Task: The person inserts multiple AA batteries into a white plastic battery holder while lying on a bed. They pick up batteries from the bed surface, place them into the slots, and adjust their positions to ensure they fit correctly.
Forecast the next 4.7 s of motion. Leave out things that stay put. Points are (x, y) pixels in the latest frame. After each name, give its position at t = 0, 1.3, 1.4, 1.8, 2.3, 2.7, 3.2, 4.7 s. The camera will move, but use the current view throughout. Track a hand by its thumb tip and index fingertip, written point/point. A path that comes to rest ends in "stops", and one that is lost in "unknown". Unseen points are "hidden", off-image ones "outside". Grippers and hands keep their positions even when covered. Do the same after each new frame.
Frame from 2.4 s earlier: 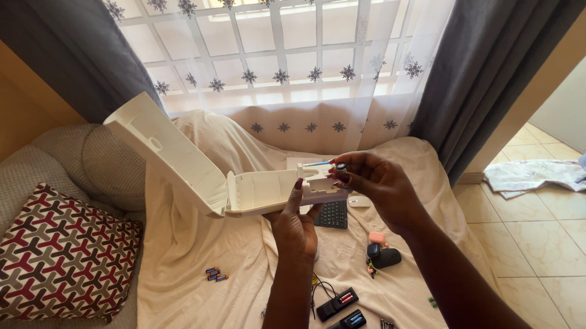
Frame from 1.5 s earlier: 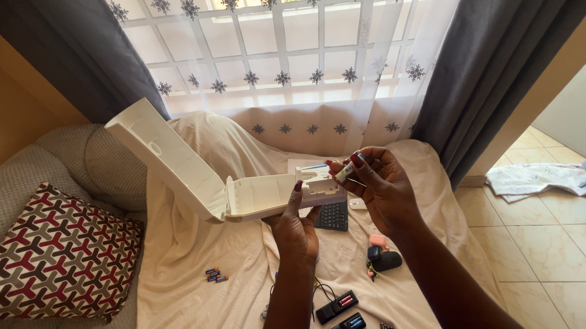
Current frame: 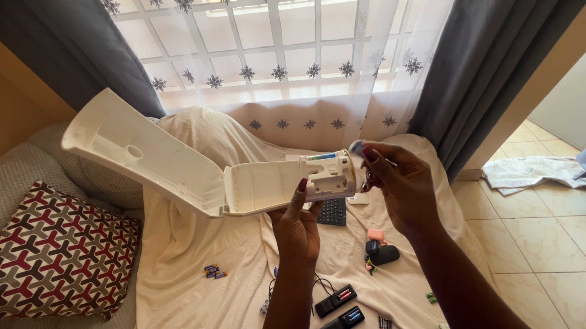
blue and green AA battery: (358, 151) (332, 186) (330, 187) (332, 188) (365, 154) (358, 160) (356, 162) (336, 191)
left hand: (304, 188)/(282, 175) (301, 188)/(294, 177) (302, 190)/(290, 178) (303, 190)/(287, 178) (303, 192)/(285, 181) stops
right hand: (375, 158)/(365, 148) (335, 195)/(345, 187) (332, 196)/(343, 187) (332, 198)/(334, 183) (373, 155)/(360, 155) (362, 168)/(357, 159) (359, 169)/(359, 150) (329, 198)/(333, 187)

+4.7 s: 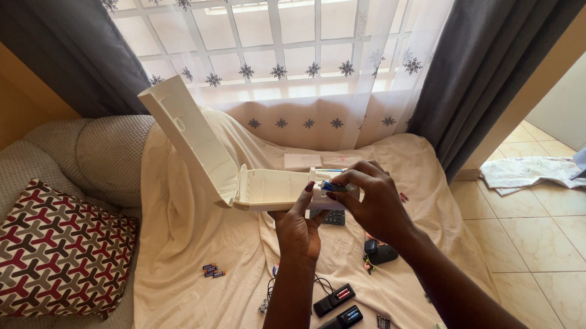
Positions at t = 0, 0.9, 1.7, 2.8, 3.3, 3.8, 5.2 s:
left hand: (310, 191)/(284, 182) (310, 191)/(286, 182) (309, 191)/(287, 182) (303, 188)/(290, 180) (302, 189)/(296, 181) stops
right hand: (330, 196)/(334, 185) (337, 198)/(337, 187) (333, 200)/(334, 190) (338, 197)/(344, 183) (336, 198)/(341, 189) (340, 191)/(339, 185) (339, 183)/(342, 162)

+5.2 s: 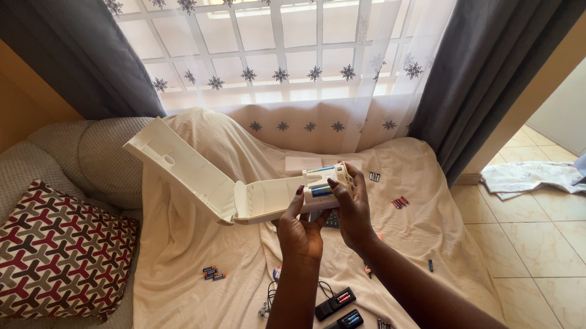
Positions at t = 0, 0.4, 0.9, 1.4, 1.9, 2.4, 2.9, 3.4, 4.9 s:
right hand: (338, 186)/(341, 165) (336, 185)/(341, 163) (337, 184)/(342, 165) (338, 185)/(342, 166) (338, 185)/(343, 167) (372, 178)/(346, 165) (362, 176)/(336, 172) (361, 172)/(336, 171) (361, 169)/(337, 169)

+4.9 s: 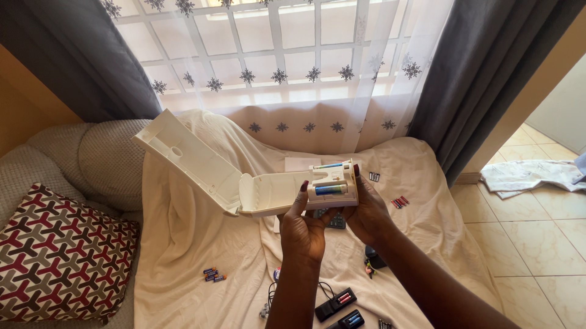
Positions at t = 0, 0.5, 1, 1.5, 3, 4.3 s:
white plastic dispenser with hinged cover: (269, 192) (270, 192) (269, 191) (262, 196) (265, 202) (261, 206)
left hand: (302, 190)/(305, 180) (303, 191)/(304, 181) (302, 190)/(305, 180) (302, 190)/(278, 184) (309, 190)/(279, 186) (306, 193)/(282, 188)
right hand: (361, 169)/(337, 170) (363, 169)/(339, 171) (363, 166)/(337, 167) (352, 178)/(355, 170) (334, 175)/(336, 171) (327, 171)/(331, 175)

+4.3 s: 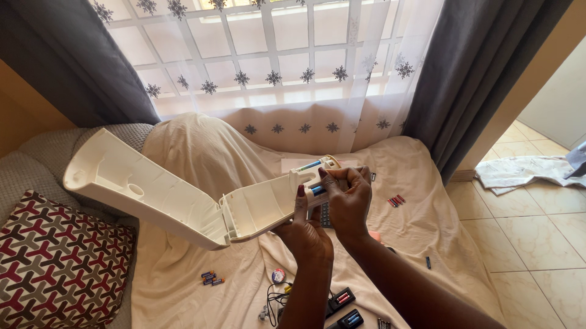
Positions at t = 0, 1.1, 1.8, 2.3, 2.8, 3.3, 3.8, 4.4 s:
white plastic dispenser with hinged cover: (256, 208) (261, 199) (264, 195) (276, 192) (283, 190) (282, 183) (274, 184) (275, 185)
blue and green AA battery: (321, 189) (323, 186) (326, 187) (323, 189) (329, 189) (339, 195) (327, 193) (329, 194)
left hand: (301, 195)/(278, 190) (295, 194)/(290, 183) (298, 195)/(303, 183) (298, 195)/(305, 181) (303, 194)/(311, 180) (308, 193)/(315, 182) (296, 195)/(304, 182) (298, 196)/(306, 182)
right hand: (322, 172)/(326, 176) (352, 170)/(362, 153) (324, 197)/(360, 147) (320, 210)/(370, 147) (325, 208)/(336, 180) (333, 212)/(342, 182) (340, 221)/(358, 150) (334, 219)/(358, 153)

